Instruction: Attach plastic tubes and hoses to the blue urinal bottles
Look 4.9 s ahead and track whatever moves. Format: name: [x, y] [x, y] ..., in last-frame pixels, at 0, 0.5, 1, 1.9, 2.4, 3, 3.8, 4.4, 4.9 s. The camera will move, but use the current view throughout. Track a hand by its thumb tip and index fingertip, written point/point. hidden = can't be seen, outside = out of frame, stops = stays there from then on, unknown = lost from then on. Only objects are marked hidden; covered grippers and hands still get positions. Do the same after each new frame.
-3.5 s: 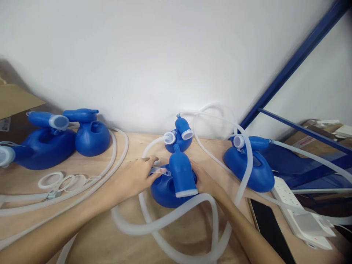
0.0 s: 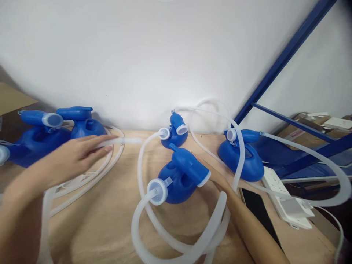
blue urinal bottle with funnel: hidden hidden [178, 183] [177, 180] [178, 182] [177, 182] [178, 179] [179, 176] [179, 173]
translucent corrugated hose: [102, 144] [135, 144] [141, 143] [144, 149] [138, 160] [123, 169] [128, 161] stops
left hand: [110, 149]/[118, 137] [148, 138]/[158, 137] [157, 144]/[159, 141] [159, 157]/[161, 152] [164, 163]/[159, 165] [162, 163]/[168, 163] [167, 158]/[168, 163] [175, 158]/[161, 170] [176, 156]/[167, 172]

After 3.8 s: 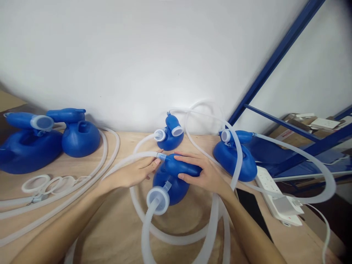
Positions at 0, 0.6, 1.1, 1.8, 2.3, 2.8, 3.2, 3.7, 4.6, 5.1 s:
blue urinal bottle with funnel: [173, 180] [173, 178] [173, 175] [172, 176] [172, 173] [169, 169] [167, 169] [165, 170] [170, 168] [169, 169]
translucent corrugated hose: [121, 164] [123, 163] [121, 164] [120, 164] [89, 224] [86, 228] [101, 185] stops
clear plastic cap with ring: [68, 183] [68, 183] [68, 183] [68, 183] [68, 183] [68, 183] [68, 183] [67, 182] [209, 152] [190, 160]
left hand: [161, 160]/[163, 164] [170, 160]/[156, 172] [170, 158]/[162, 174] [166, 160]/[157, 173] [158, 156]/[165, 148] [156, 152]/[163, 143] [82, 161]/[84, 163] [80, 166]/[71, 173] [178, 160]/[177, 142] [170, 169]/[165, 157]
right hand: [178, 175]/[172, 156] [178, 176]/[171, 157] [178, 175]/[171, 157] [178, 173]/[171, 154] [193, 185]/[179, 149] [185, 172]/[178, 148] [184, 189]/[175, 149] [173, 179]/[174, 146] [211, 144]/[199, 141] [173, 163]/[183, 140]

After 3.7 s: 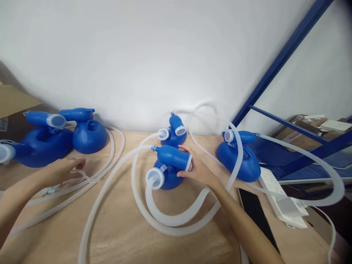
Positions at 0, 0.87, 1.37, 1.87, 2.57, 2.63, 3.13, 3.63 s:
clear plastic cap with ring: [79, 175] [212, 150] [194, 157] [190, 155] [181, 153] [181, 153] [191, 154] [193, 157]
left hand: [89, 161]/[81, 168] [181, 157]/[180, 141] [174, 166]/[168, 156] unknown
right hand: [176, 176]/[178, 145] [213, 143]/[202, 140] [176, 161]/[187, 139] [178, 158]/[184, 141] [178, 162]/[175, 148] [177, 162]/[176, 147] [179, 164]/[180, 143] [190, 142]/[182, 158]

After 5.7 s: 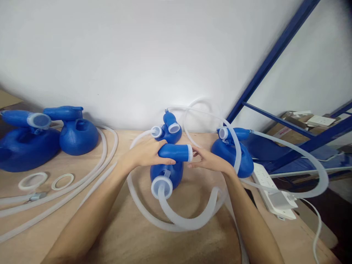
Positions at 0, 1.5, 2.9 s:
right hand: [186, 167]/[180, 148] [179, 162]/[178, 159] [181, 153]/[179, 145]

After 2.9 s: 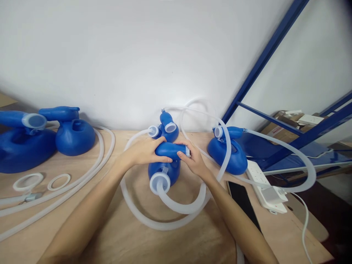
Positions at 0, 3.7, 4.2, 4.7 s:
blue urinal bottle with funnel: [166, 164] hidden [191, 164] hidden
clear plastic cap with ring: [188, 151] hidden [207, 157] hidden

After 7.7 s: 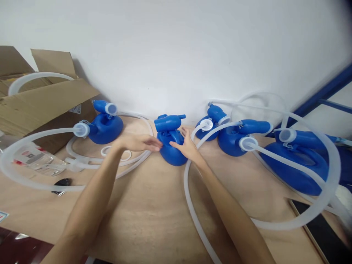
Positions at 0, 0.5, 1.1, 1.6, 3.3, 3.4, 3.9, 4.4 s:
blue urinal bottle with funnel: [172, 143] [171, 144] [171, 146] [172, 147] [173, 153] [173, 153] [173, 153] [172, 156]
white plastic ring: [125, 155] [127, 153] [154, 125] [154, 127] [164, 143] [163, 144] [163, 143] [163, 151]
clear plastic cap with ring: [106, 151] [106, 151] [106, 151] [106, 151] hidden [112, 153] [128, 138] [143, 135]
left hand: [158, 150]/[161, 145] [134, 151]/[134, 148] [158, 122]/[156, 123] [160, 130]/[157, 118] unknown
right hand: [170, 141]/[180, 127] [173, 143]/[180, 119] [174, 146]/[185, 118] [175, 146]/[178, 118] [174, 150]/[176, 123] [173, 151]/[175, 124] [174, 151]/[175, 124] [174, 155]/[173, 127]

